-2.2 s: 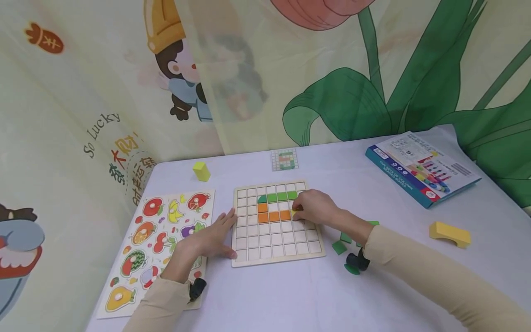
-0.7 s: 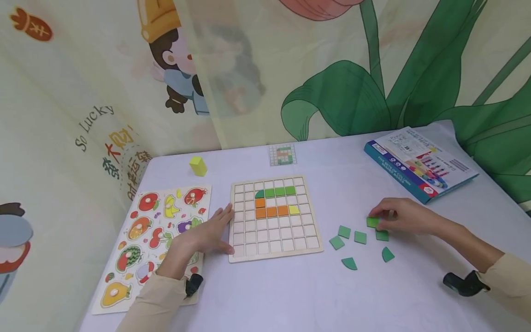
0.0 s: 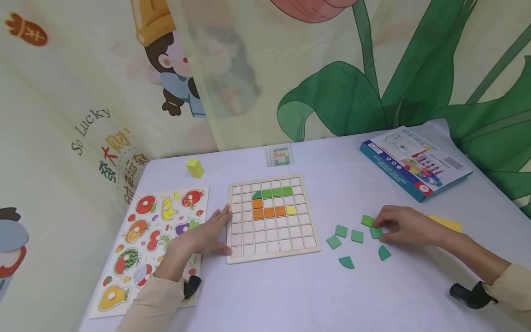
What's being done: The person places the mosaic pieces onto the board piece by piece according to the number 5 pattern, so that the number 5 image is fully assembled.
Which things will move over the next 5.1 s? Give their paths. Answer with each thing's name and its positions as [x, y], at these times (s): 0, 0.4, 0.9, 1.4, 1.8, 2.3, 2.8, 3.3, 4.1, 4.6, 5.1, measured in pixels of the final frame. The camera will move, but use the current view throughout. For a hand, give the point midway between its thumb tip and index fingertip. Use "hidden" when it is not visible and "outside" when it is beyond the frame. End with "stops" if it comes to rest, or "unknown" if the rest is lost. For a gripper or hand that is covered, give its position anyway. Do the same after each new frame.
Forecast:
green square tile: [376, 231] [365, 225] [307, 221] [293, 220] stops
green square tile: [341, 231] [341, 231] [341, 231] [341, 231] [341, 231] [341, 231] [341, 230] [340, 228] [318, 217] [295, 228] [294, 230]
right hand: [375, 236] [363, 229] [306, 223] [292, 222] [293, 223] [316, 219] [338, 234] [340, 232] [319, 219] [297, 230] [296, 232]

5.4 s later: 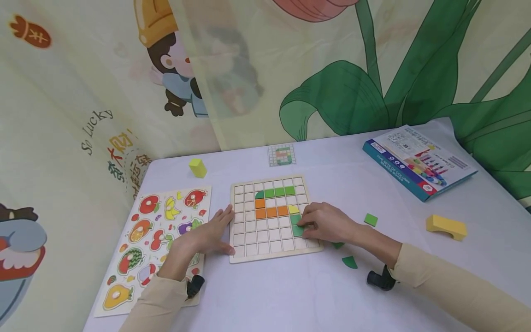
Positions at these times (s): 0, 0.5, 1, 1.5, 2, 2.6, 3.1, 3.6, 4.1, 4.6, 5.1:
green quarter-circle tile: [387, 252] [387, 252] [387, 252] [387, 252] [387, 252] [387, 252] [389, 250] [358, 233] [306, 231] [300, 243] [299, 243]
light green square tile: [371, 219] hidden hidden hidden hidden [384, 221] stops
right hand: [300, 232] [326, 222] [335, 239] [339, 242] [358, 239] [378, 234] [385, 257] [354, 237] [305, 234] [302, 246] [301, 245]

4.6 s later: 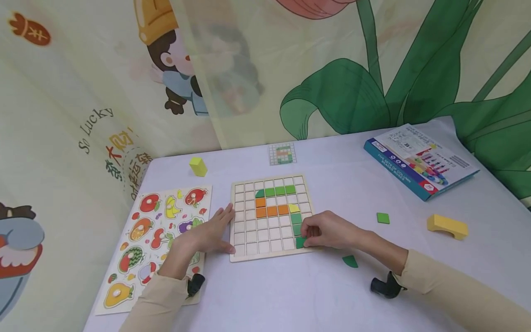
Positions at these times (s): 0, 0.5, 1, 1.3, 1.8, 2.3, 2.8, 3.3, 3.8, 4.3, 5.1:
green square tile: [360, 234] [360, 234] [360, 234] [360, 234] [360, 234] [360, 234] [360, 232] [323, 229] [288, 241] stops
right hand: [303, 245] [302, 244] [299, 241] [299, 243] [320, 231] [350, 233] [358, 235] [321, 232] [288, 245] [289, 247] [306, 235]

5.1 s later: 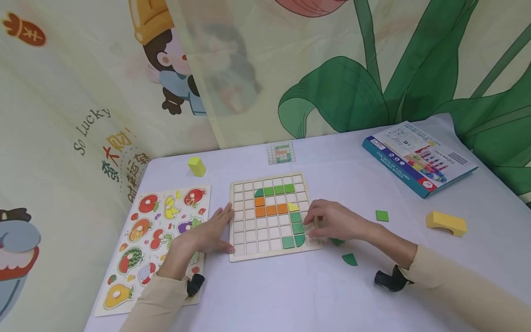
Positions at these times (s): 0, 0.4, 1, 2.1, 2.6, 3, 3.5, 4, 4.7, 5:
green square tile: [337, 242] [337, 242] [337, 241] [277, 240] stops
right hand: [305, 234] [336, 235] [339, 240] [280, 243] [278, 247] [280, 244] [326, 219] [381, 208] [349, 262] [347, 258]

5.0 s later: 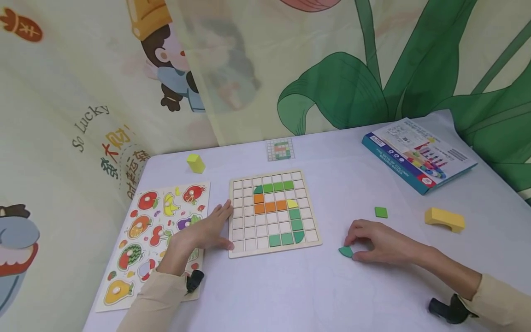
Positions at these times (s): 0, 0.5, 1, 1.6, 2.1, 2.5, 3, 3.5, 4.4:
green quarter-circle tile: [346, 251] [299, 236] [262, 242] stops
light green square tile: [381, 212] [381, 212] [381, 212] [381, 212] [381, 212] [381, 212] [381, 212] [350, 206] [259, 229]
right hand: [346, 255] [301, 239] [264, 245] [266, 245] [293, 226] [360, 208] [379, 215] [346, 208] [256, 233]

